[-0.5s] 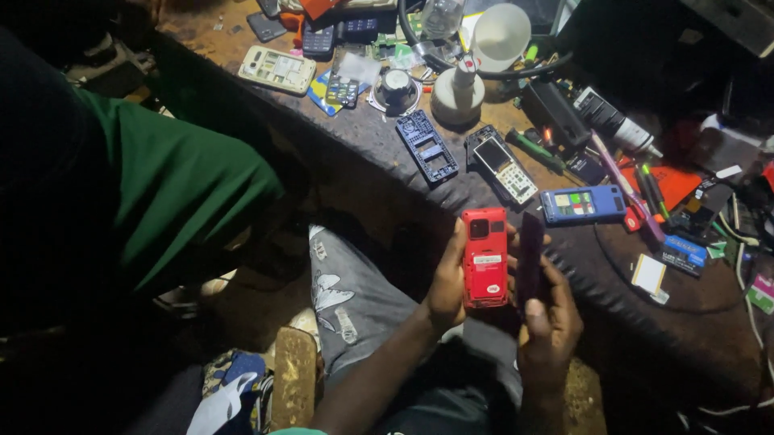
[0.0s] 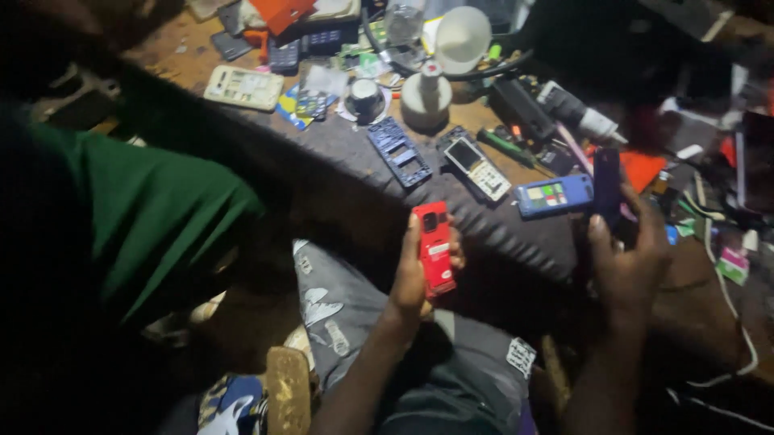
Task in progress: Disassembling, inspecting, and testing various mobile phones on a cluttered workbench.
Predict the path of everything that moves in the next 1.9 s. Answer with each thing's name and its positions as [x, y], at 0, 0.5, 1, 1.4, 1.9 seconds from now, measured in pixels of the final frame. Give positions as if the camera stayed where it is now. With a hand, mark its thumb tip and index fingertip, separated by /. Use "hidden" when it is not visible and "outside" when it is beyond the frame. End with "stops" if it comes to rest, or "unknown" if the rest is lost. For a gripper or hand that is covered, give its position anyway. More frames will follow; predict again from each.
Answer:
red mobile phone: [434, 249] [442, 256] [438, 254] [432, 248] [396, 235]
dark navy phone back cover: [607, 187] [584, 175] [553, 167] stops
left hand: [411, 220]/[449, 221] [417, 223]/[464, 232] [438, 247]/[472, 237] [442, 242]/[447, 214] [398, 225]/[406, 195]
right hand: [600, 220]/[626, 190] [594, 197]/[608, 162] [567, 200]/[578, 161] [577, 193]/[580, 168] [576, 193]/[579, 172]

